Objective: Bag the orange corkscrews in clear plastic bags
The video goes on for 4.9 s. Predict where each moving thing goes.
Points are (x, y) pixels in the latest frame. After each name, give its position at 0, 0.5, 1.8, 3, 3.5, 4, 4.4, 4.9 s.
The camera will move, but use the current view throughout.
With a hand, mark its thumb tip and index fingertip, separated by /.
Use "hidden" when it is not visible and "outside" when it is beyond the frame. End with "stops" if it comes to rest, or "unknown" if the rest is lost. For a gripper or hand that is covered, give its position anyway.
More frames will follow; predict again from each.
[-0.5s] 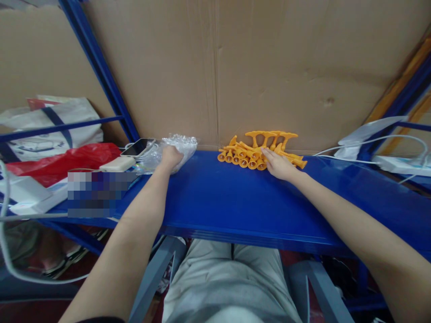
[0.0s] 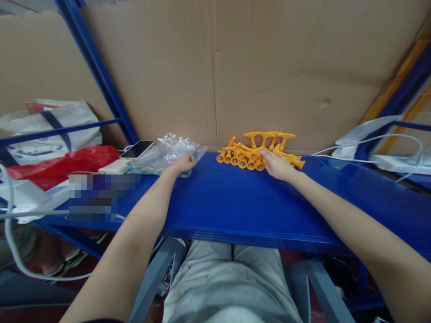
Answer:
clear plastic bag: (175, 154) (172, 155) (190, 158) (191, 160) (193, 162) (192, 166) (195, 167) (194, 157)
orange T-shaped corkscrew: hidden hidden hidden hidden (264, 156) (256, 145) (236, 160) (237, 167)
left hand: (194, 164)/(194, 166) (188, 166)/(191, 165) (211, 166)/(204, 166) (205, 173)/(202, 168) (208, 173)/(205, 172) (201, 181)/(201, 182) (199, 183)/(202, 184) (210, 171)/(206, 173)
right hand: (265, 161)/(258, 149) (266, 161)/(259, 149) (266, 161)/(258, 149) (259, 159)/(261, 154) (261, 157)/(261, 151) (262, 152)/(259, 143) (248, 162)/(242, 156) (247, 170)/(240, 165)

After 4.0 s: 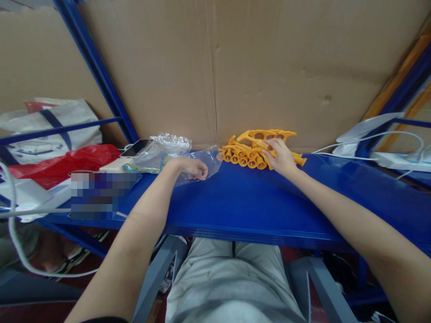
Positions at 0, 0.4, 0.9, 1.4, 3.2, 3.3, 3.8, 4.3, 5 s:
clear plastic bag: (193, 165) (195, 166) (194, 156) (193, 157) (206, 162) (206, 162) (208, 164) stops
orange T-shaped corkscrew: (257, 143) (236, 158) (238, 165) (237, 167) (211, 165) (207, 164) (199, 165) (199, 166) (197, 168)
left hand: (201, 180)/(202, 180) (200, 181)/(203, 183) (210, 170)/(206, 172) (222, 172)/(212, 175) (187, 162)/(187, 153) (189, 163)/(191, 156) (193, 160)/(192, 159) (186, 160)/(187, 161) (194, 159)/(191, 162)
right hand: (262, 150)/(260, 141) (249, 161)/(242, 154) (247, 168)/(241, 164) (247, 170)/(242, 162) (218, 167)/(217, 159) (216, 166)/(214, 159) (210, 169)/(207, 162) (208, 170)/(207, 161) (209, 172)/(205, 165)

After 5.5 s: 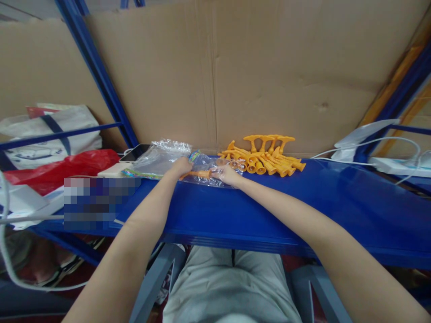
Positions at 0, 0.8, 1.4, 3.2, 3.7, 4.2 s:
orange T-shaped corkscrew: hidden hidden hidden (214, 169) (206, 167) (205, 168)
left hand: (193, 165)/(192, 164) (202, 163)/(201, 160) (203, 164)/(202, 158) unknown
right hand: (210, 175)/(206, 173) (214, 179)/(209, 180) (244, 158)/(251, 161) (219, 173)/(216, 172) (215, 169)/(210, 171) (218, 172)/(214, 165)

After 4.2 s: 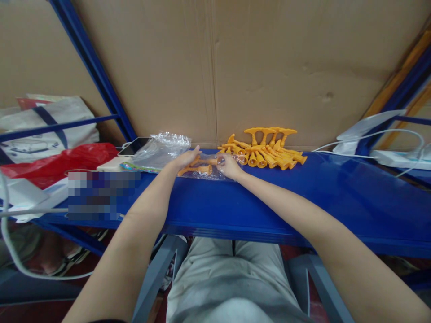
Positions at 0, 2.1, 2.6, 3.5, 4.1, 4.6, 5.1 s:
orange T-shaped corkscrew: hidden hidden (240, 154) (239, 133) (246, 160) (232, 168) (232, 169)
left hand: (198, 145)/(203, 152) (209, 158)/(209, 156) (208, 157)/(209, 155) (207, 157)/(207, 157) (207, 157)/(207, 157) (207, 158)/(206, 157) (207, 155)/(205, 163)
right hand: (218, 166)/(214, 159) (218, 159)/(214, 160) (238, 149)/(233, 149) (240, 129)/(241, 122) (232, 164)/(234, 158) (231, 163)/(219, 161) (242, 173)/(242, 171)

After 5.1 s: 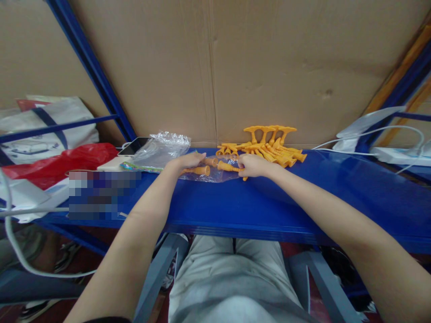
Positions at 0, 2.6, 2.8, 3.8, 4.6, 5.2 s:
orange T-shaped corkscrew: (232, 168) (215, 161) (213, 160) stops
left hand: (206, 154)/(205, 162) (198, 150)/(201, 151) (198, 149)/(201, 151) (205, 152)/(206, 150) (200, 164)/(198, 166) (200, 163)/(197, 166)
right hand: (242, 172)/(241, 170) (223, 163)/(223, 160) (223, 161)/(222, 158) (222, 164)/(222, 165) (212, 172)/(208, 172) (212, 175)/(204, 174)

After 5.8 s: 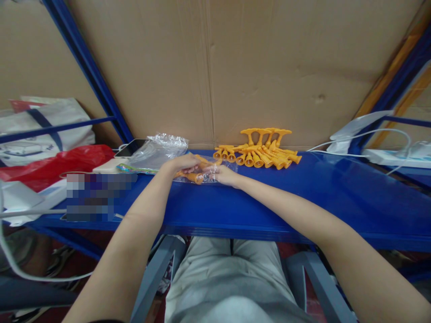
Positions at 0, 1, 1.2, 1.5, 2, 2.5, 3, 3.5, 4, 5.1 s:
orange T-shaped corkscrew: hidden (237, 155) (236, 155) (236, 155) (238, 151) (245, 135) (247, 161) (240, 160) (226, 173) hidden
right hand: (209, 178)/(199, 173) (233, 157)/(227, 155) unknown

